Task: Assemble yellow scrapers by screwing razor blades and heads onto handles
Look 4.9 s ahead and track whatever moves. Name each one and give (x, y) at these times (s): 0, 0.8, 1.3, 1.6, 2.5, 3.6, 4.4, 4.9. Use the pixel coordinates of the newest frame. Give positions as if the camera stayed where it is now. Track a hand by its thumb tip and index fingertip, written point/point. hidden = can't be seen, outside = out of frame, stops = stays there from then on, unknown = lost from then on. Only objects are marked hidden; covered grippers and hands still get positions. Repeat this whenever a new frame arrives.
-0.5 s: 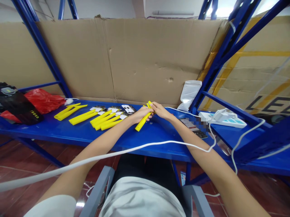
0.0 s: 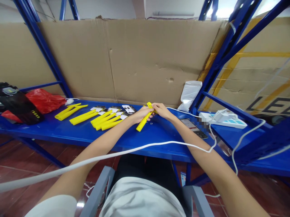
yellow razor scraper: (145, 119) (146, 115) (147, 114) (147, 114) (148, 114) (149, 113) (145, 108) (143, 106)
left hand: (158, 109)/(155, 111) (155, 105)/(153, 107) (157, 105)/(154, 107) (158, 105)/(155, 108) (159, 105)/(155, 108) (159, 104)/(156, 106) (154, 97)/(151, 102) (151, 94)/(148, 99)
right hand: (150, 106)/(151, 110) (154, 102)/(154, 103) (155, 101)/(154, 101) (155, 100)/(155, 101) (155, 100)/(156, 101) (156, 100)/(155, 102) (159, 94)/(154, 101) (146, 121)/(147, 120)

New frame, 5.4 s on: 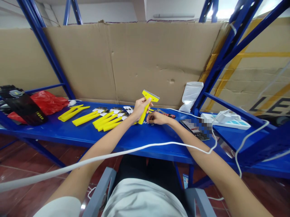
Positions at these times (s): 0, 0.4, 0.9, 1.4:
yellow razor scraper: (145, 108) (145, 109) (144, 110) (145, 115)
small metal screw: hidden (148, 121) (156, 100) (153, 106)
left hand: (153, 97)/(151, 102) (152, 98)/(150, 102) (150, 98)/(149, 102) (154, 104)/(152, 107)
right hand: (147, 123)/(148, 123) (148, 120)/(149, 120) (156, 100)/(157, 102) (152, 105)/(154, 105)

